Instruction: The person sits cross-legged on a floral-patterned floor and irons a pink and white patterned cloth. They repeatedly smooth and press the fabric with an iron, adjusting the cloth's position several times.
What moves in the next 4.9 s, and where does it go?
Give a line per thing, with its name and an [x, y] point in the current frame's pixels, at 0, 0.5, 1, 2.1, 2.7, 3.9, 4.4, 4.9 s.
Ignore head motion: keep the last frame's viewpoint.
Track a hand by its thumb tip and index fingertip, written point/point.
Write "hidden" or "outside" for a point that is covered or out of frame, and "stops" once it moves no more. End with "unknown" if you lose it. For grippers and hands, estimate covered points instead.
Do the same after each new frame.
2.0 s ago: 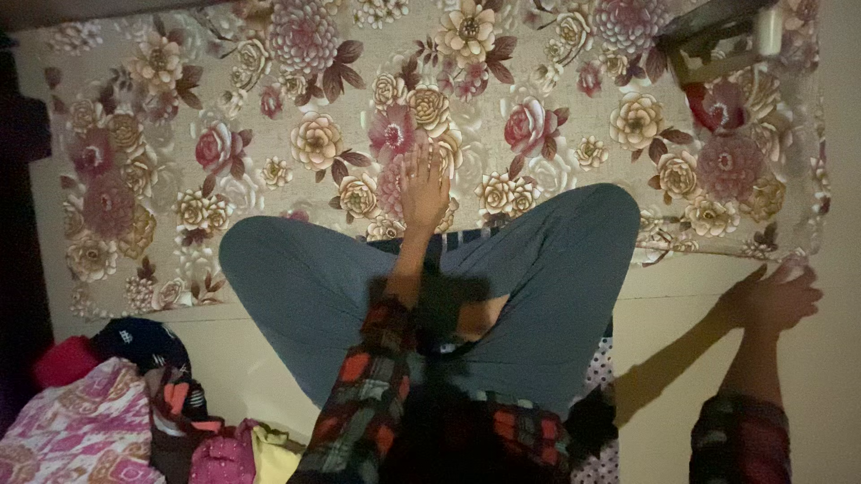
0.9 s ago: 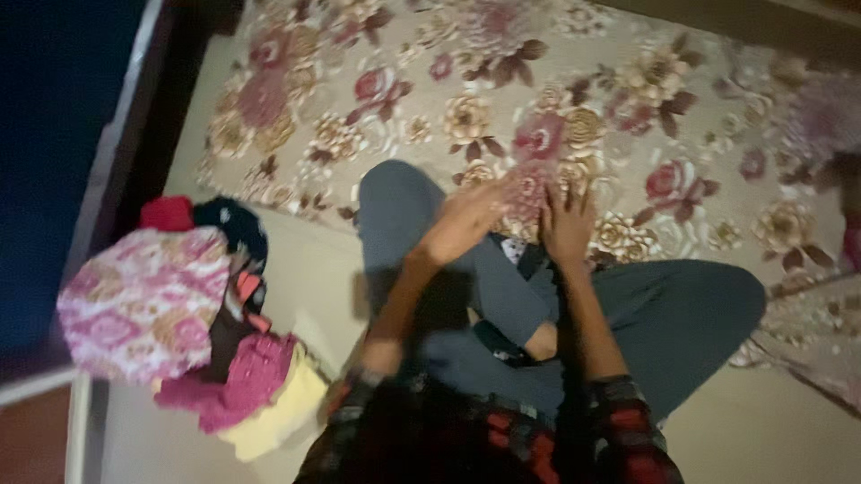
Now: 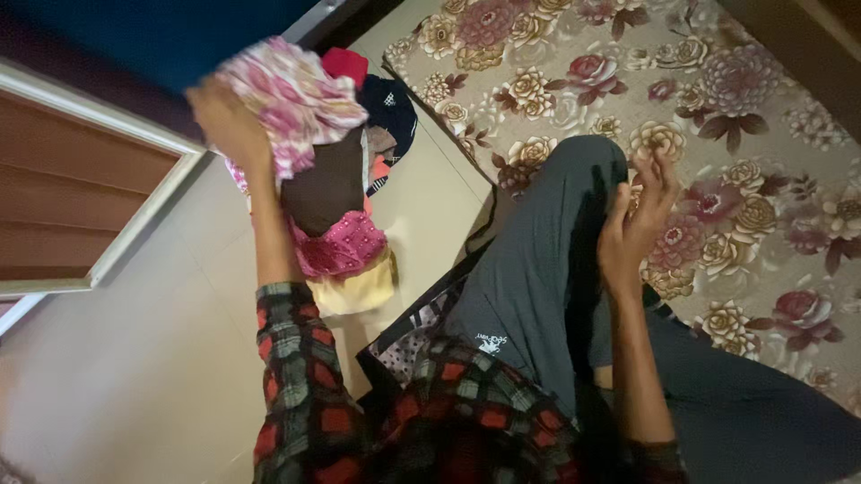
pink and white patterned garment: [285, 101] [584, 107] [839, 323] [754, 234] [651, 255] [717, 237] [772, 312] [829, 277]
left hand: [225, 83]/[211, 80] [515, 98]/[524, 54] [719, 333]/[775, 278] [634, 121]/[665, 104] [584, 243]/[593, 213] [635, 201]/[719, 219] [701, 321]/[736, 236] [730, 125]/[788, 101]
right hand: [629, 185]/[638, 157] [670, 209]/[655, 188] [795, 317]/[784, 292] outside outside/[839, 251] [811, 304]/[748, 260] outside/[860, 268] outside

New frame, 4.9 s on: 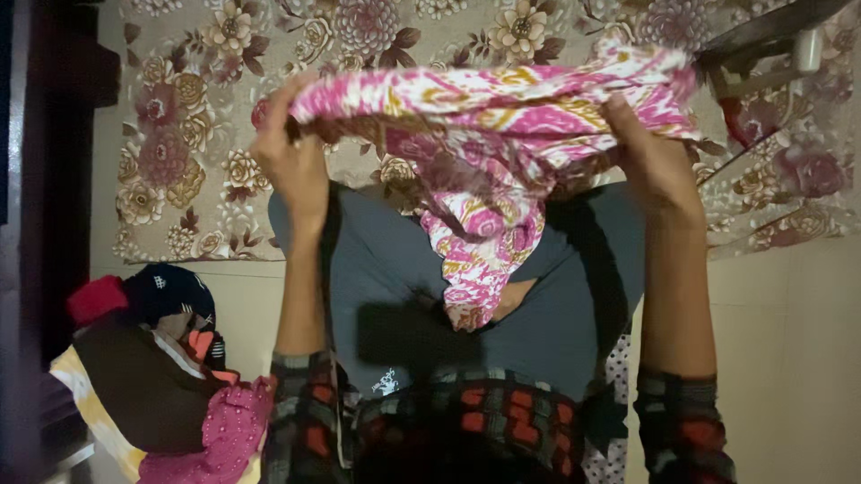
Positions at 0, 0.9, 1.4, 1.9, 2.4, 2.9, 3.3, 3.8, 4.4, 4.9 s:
pink and white patterned garment: [484, 141] [523, 164] [484, 138] [402, 134] [402, 142] [395, 130] [403, 151] [428, 175] [443, 139] [456, 144]
left hand: [308, 121]/[306, 81] [424, 146]/[428, 144] [152, 115]/[191, 59] [62, 156]/[73, 103] [255, 125]/[245, 113] [464, 247]/[472, 219] [457, 278]/[460, 276] [470, 120]/[470, 89] [467, 84]/[460, 62] [481, 62]/[484, 38]
right hand: [622, 100]/[606, 115] [695, 98]/[637, 68] [860, 154]/[811, 84] [828, 78]/[786, 35] [614, 101]/[617, 98] [561, 128]/[572, 119] [587, 131]/[591, 130] [589, 120]/[610, 111] [693, 85]/[696, 79] [659, 99]/[677, 65]

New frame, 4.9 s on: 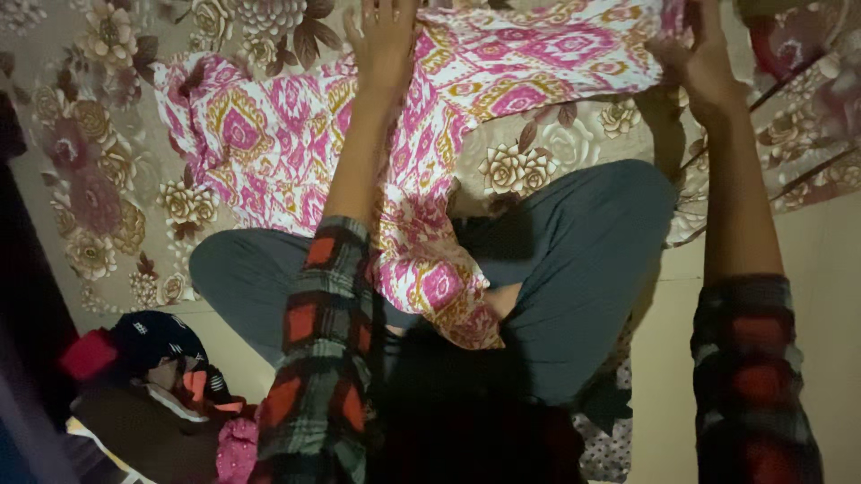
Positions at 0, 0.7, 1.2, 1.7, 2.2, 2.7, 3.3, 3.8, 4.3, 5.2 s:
pink and white patterned garment: [404, 141] [375, 144] [393, 139] [403, 113] [376, 129] [370, 141] [355, 142] stops
clothes iron with red cord: outside outside outside outside outside outside outside outside [529, 45] [524, 25]
left hand: [415, 27]/outside [467, 169]/[469, 127] [408, 30]/[387, 58] [406, 39]/[357, 2] [490, 131]/[470, 75] [485, 150]/[469, 93] [489, 149]/[475, 96] [481, 147]/[493, 113] [482, 149]/[492, 118] [485, 147]/[461, 93]
right hand: [656, 45]/outside [655, 66]/[689, 21] [649, 73]/[692, 17] [649, 74]/[687, 22] [657, 68]/[697, 15] [665, 51]/[687, 27] outside outside [529, 39]/[531, 21] [510, 28]/outside

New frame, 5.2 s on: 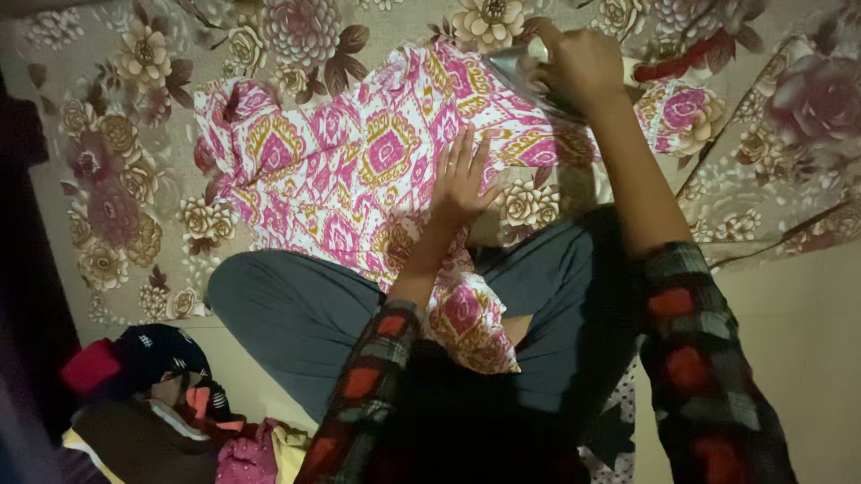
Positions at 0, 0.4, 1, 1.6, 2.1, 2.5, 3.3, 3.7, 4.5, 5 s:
clothes iron with red cord: [552, 78] [563, 140] [560, 103] [545, 144] [532, 76] [525, 144] [517, 92] [571, 98] [665, 106] [586, 144]
left hand: [504, 183]/[485, 132] [490, 141]/[461, 97] [464, 147]/[424, 84] stops
right hand: [533, 75]/[547, 37] [540, 135]/[553, 104] [533, 103]/[552, 74] [521, 147]/[534, 110] [521, 77]/[539, 36] [508, 151]/[520, 113] [494, 94]/[511, 60] [548, 102]/[569, 71] [635, 107]/[665, 72] [573, 152]/[573, 123]

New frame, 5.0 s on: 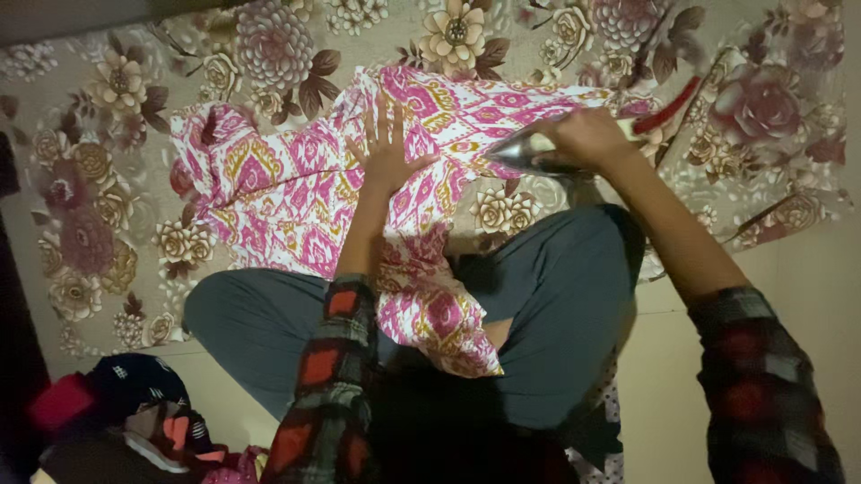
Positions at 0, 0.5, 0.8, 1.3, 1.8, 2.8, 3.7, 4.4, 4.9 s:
clothes iron with red cord: [545, 151] [514, 100] [505, 147] [483, 100] [541, 113] [494, 95] [535, 102] [470, 97] [470, 110]
right hand: [538, 161]/[535, 134] [496, 97]/[507, 67] [490, 158]/[497, 123] [465, 104]/[481, 75] [524, 120]/[538, 91] [473, 88]/[494, 62] [515, 105]/[537, 76] [452, 87]/[471, 65] [454, 108]/[473, 85]

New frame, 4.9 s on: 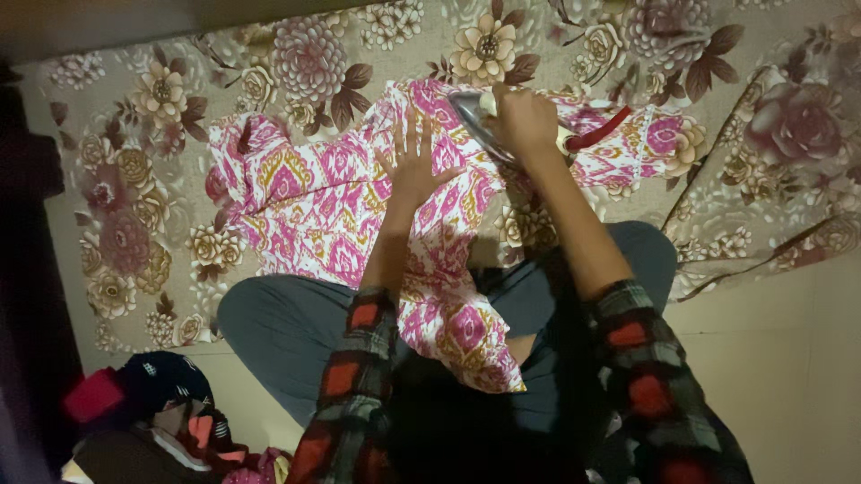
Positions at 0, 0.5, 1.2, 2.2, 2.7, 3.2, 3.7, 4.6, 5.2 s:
clothes iron with red cord: [498, 126] [497, 120] [498, 117] [498, 114] [499, 110] [497, 110] [492, 107] [505, 126] [623, 137]
right hand: [481, 124]/[501, 102] [481, 120]/[498, 97] [483, 123]/[501, 94] [483, 111]/[499, 82] [478, 102]/[496, 72] [480, 104]/[494, 67] [474, 99]/[488, 63] [485, 128]/[500, 92] [612, 141]/[638, 109]

